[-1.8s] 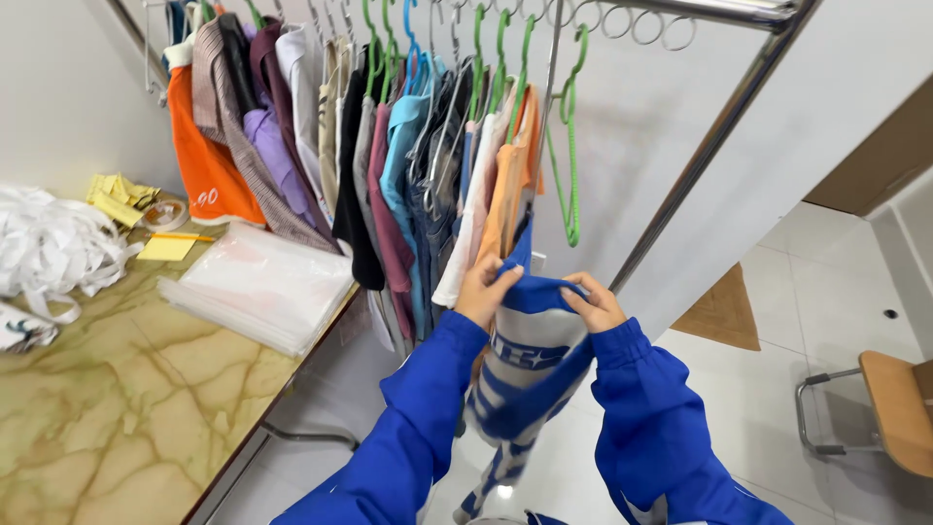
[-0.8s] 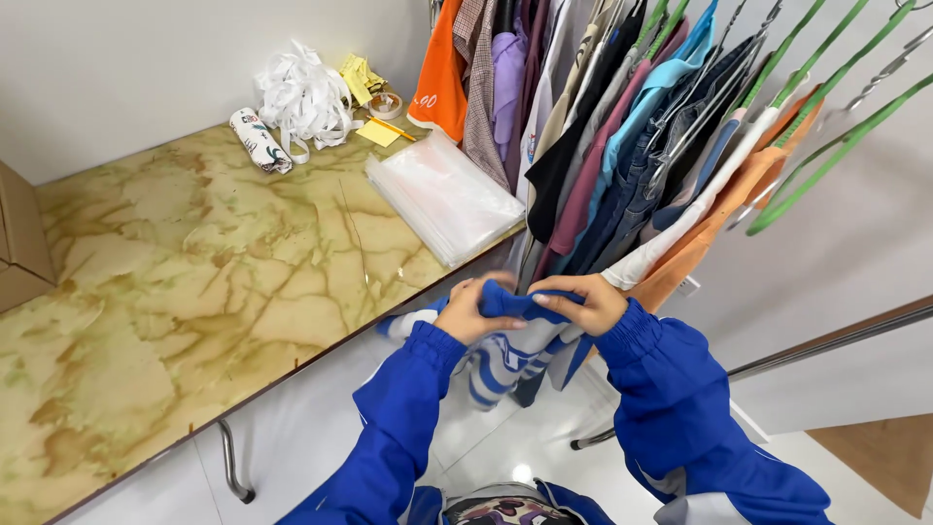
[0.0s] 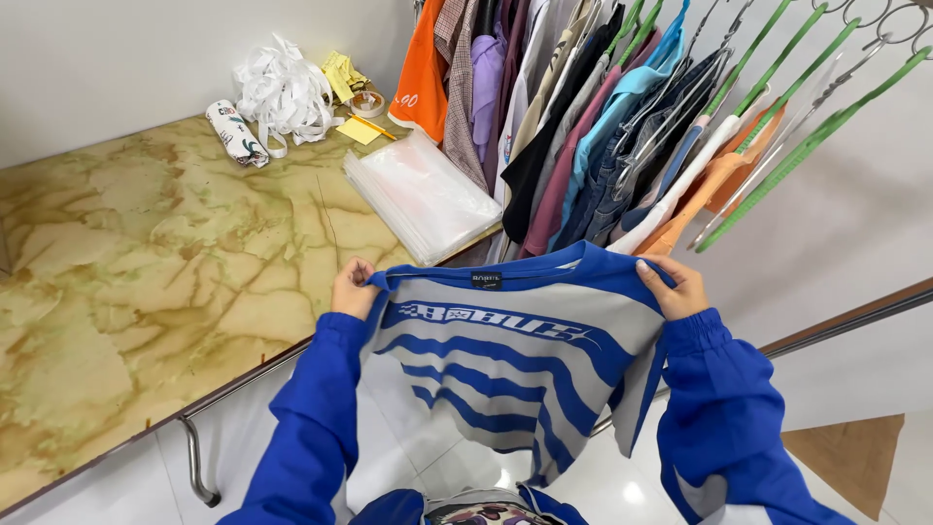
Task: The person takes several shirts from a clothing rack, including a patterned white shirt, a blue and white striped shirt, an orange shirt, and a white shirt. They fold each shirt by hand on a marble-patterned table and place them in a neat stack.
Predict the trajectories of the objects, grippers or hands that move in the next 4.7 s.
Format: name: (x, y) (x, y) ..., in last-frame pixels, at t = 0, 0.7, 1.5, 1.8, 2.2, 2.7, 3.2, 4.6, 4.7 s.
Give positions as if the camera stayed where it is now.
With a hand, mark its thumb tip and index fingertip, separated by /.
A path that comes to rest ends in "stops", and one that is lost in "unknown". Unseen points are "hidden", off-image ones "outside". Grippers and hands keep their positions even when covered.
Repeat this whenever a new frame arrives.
blue and white striped shirt: (510, 347) (498, 320) (491, 362) (497, 337) (507, 334) (457, 321) (457, 308) (452, 316) (454, 321)
left hand: (384, 275)/(373, 270) (460, 246)/(461, 260) (487, 270)/(486, 276) (509, 283)/(474, 250) (469, 276)/(478, 268) (450, 243)/(440, 237) (437, 246)/(425, 241) (400, 282)/(380, 265) (396, 318)/(379, 280)
right hand: (637, 260)/(633, 255) (567, 258)/(576, 255) (475, 338)/(489, 285) (514, 294)/(508, 271) (541, 283)/(523, 269) (532, 269)/(532, 250) (523, 274)/(499, 273) (531, 309)/(530, 278) (550, 297)/(526, 255)

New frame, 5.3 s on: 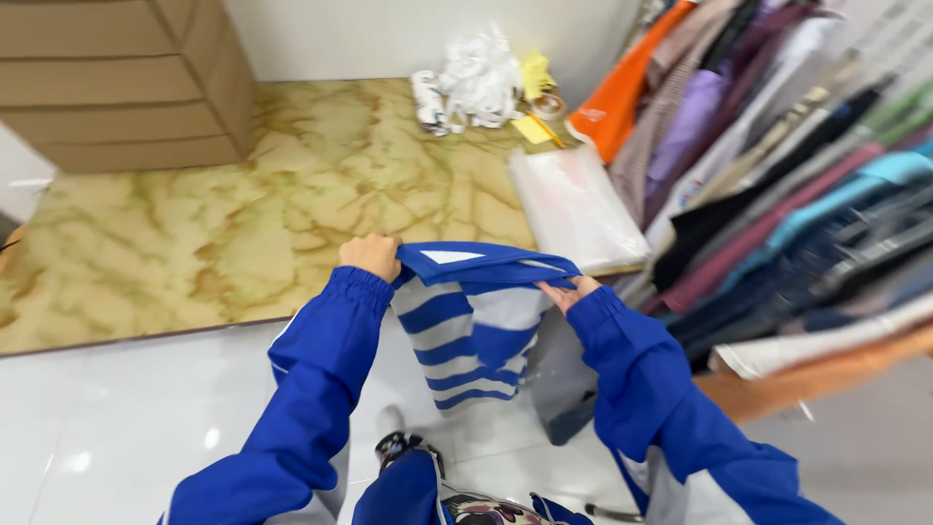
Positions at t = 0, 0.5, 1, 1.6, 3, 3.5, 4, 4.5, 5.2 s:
blue and white striped shirt: (474, 314) (417, 250) (404, 252) (419, 267) (409, 266) (402, 261) (398, 262) (407, 279) (407, 285)
left hand: (388, 258)/(397, 249) (340, 183)/(342, 177) (337, 157)/(335, 148) (410, 208)/(396, 224) (364, 221)/(346, 213) (341, 193)/(340, 188) (320, 208)/(327, 207) (339, 221)/(336, 225) (348, 236)/(342, 241)
right hand: (563, 273)/(557, 268) (487, 201)/(475, 202) (450, 166)/(447, 167) (459, 212)/(466, 208) (455, 196)/(466, 195) (451, 188)/(458, 184) (469, 198)/(462, 195) (464, 211)/(471, 211) (460, 231)/(470, 226)

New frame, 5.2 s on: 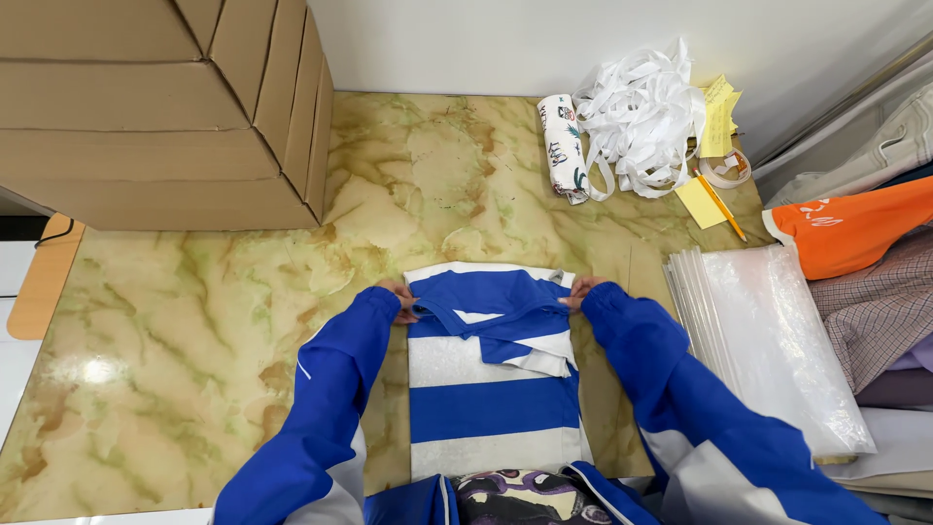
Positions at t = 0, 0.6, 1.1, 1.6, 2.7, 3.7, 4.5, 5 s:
blue and white striped shirt: (491, 365) (491, 362) (498, 363) (499, 361) (511, 362) (501, 359) (501, 364) (507, 352)
left hand: (427, 299)/(417, 296) (441, 265)/(424, 253) (437, 277)/(437, 285) (445, 299)/(427, 275) (452, 321)/(453, 290) (481, 312)/(485, 283) (477, 324)/(462, 282) (470, 274)/(474, 270)
right hand: (560, 298)/(571, 290) (552, 303)/(542, 271) (552, 278)/(557, 282) (560, 294)/(558, 283) (560, 300)/(554, 266) (509, 324)/(497, 286) (542, 331)/(535, 278) (550, 300)/(547, 256)

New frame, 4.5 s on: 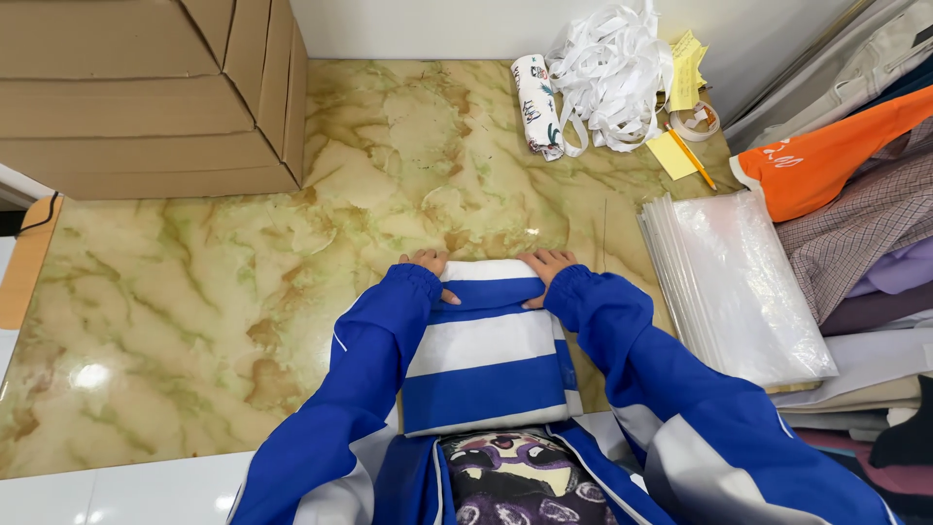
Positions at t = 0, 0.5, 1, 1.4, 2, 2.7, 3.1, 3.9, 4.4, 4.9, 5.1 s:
blue and white striped shirt: (485, 343) (490, 331) (489, 337) (493, 346) (492, 343) (486, 302) (484, 300) (486, 314) (481, 311) (481, 309) (481, 302)
left hand: (459, 305)/(444, 265) (450, 254)/(454, 251) (467, 306)/(451, 279) (465, 317)/(450, 269) (460, 310)/(459, 259) (428, 289)/(386, 254) (440, 266)/(434, 204) (444, 256)/(446, 228) (449, 272)/(440, 230) (440, 273)/(436, 234) (435, 262)/(441, 222)
right hand: (524, 309)/(516, 258) (532, 279)/(527, 235) (540, 299)/(533, 264) (540, 314)/(529, 266) (525, 292)/(524, 256) (538, 258)/(546, 215) (523, 263)/(537, 222) (525, 272)/(522, 226) (511, 278)/(515, 228) (515, 266)/(504, 229) (513, 248)/(504, 227)

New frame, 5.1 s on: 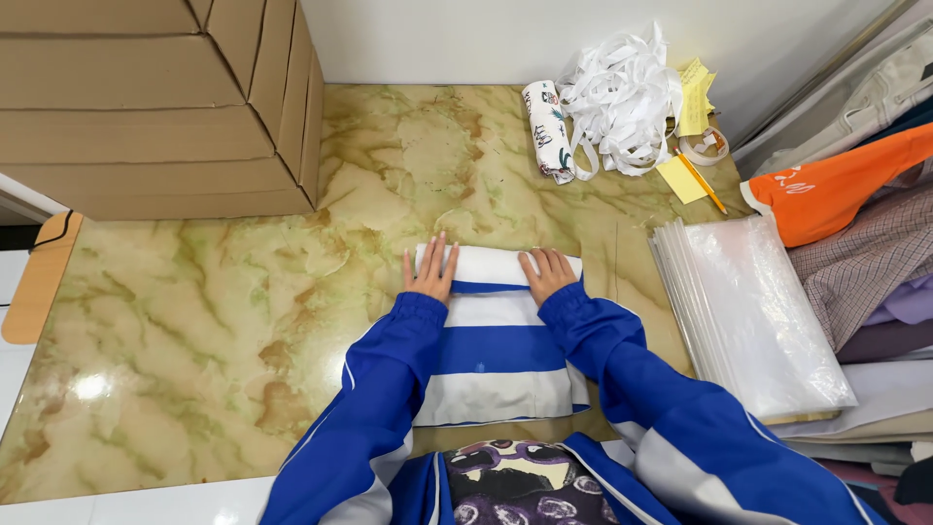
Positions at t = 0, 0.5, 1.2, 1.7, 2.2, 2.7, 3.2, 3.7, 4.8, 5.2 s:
blue and white striped shirt: (496, 328) (499, 331) (495, 332) (489, 329) (492, 318) (489, 308) (493, 314) (486, 307) (470, 291) (462, 282)
left hand: (449, 286)/(456, 246) (460, 273)/(466, 264) (416, 295)/(386, 274) (440, 283)/(419, 252) (449, 269)/(451, 253) (459, 306)/(447, 257) (464, 289)/(471, 255) (463, 319)/(466, 266) (457, 270)/(464, 265) (450, 304)/(460, 261)
right hand: (528, 273)/(520, 252) (520, 308)/(511, 256) (526, 297)/(520, 259) (519, 307)/(513, 254) (524, 310)/(514, 250) (519, 288)/(511, 258) (516, 316)/(505, 261) (515, 311)/(504, 273) (511, 331)/(498, 269) (504, 322)/(503, 269)

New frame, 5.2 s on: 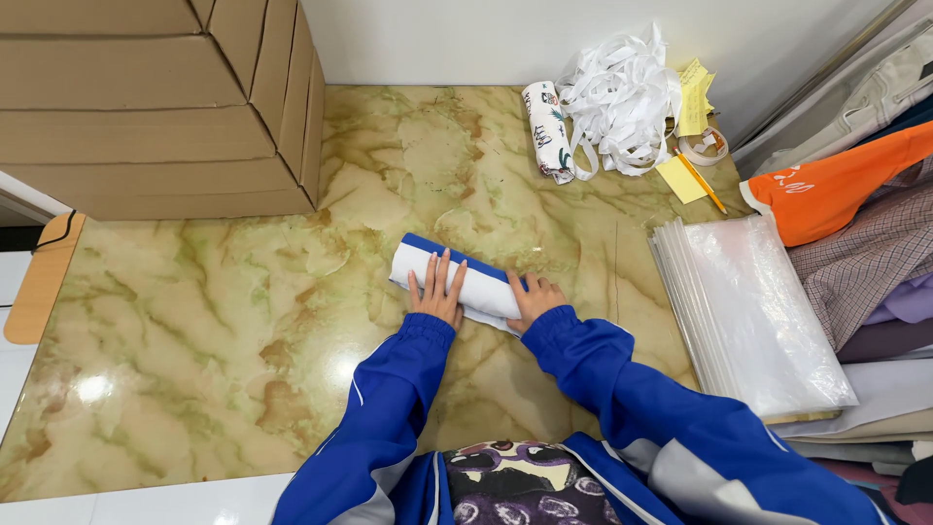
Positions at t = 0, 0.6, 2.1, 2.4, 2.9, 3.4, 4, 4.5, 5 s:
blue and white striped shirt: (469, 283) (467, 273) (511, 119) (515, 120) (515, 120) (515, 120) (515, 120) (515, 120) hidden
left hand: (456, 305)/(466, 262) (471, 304)/(457, 261) (471, 257)/(448, 222) (471, 259)/(447, 225) (464, 254)/(447, 228) (501, 288)/(486, 273) (812, 459)/(815, 456) outside outside
right hand: (510, 323)/(510, 271) (499, 320)/(497, 265) (507, 173)/(534, 153) (498, 208)/(510, 185) (529, 268)/(539, 247) (667, 355)/(691, 323) outside outside outside

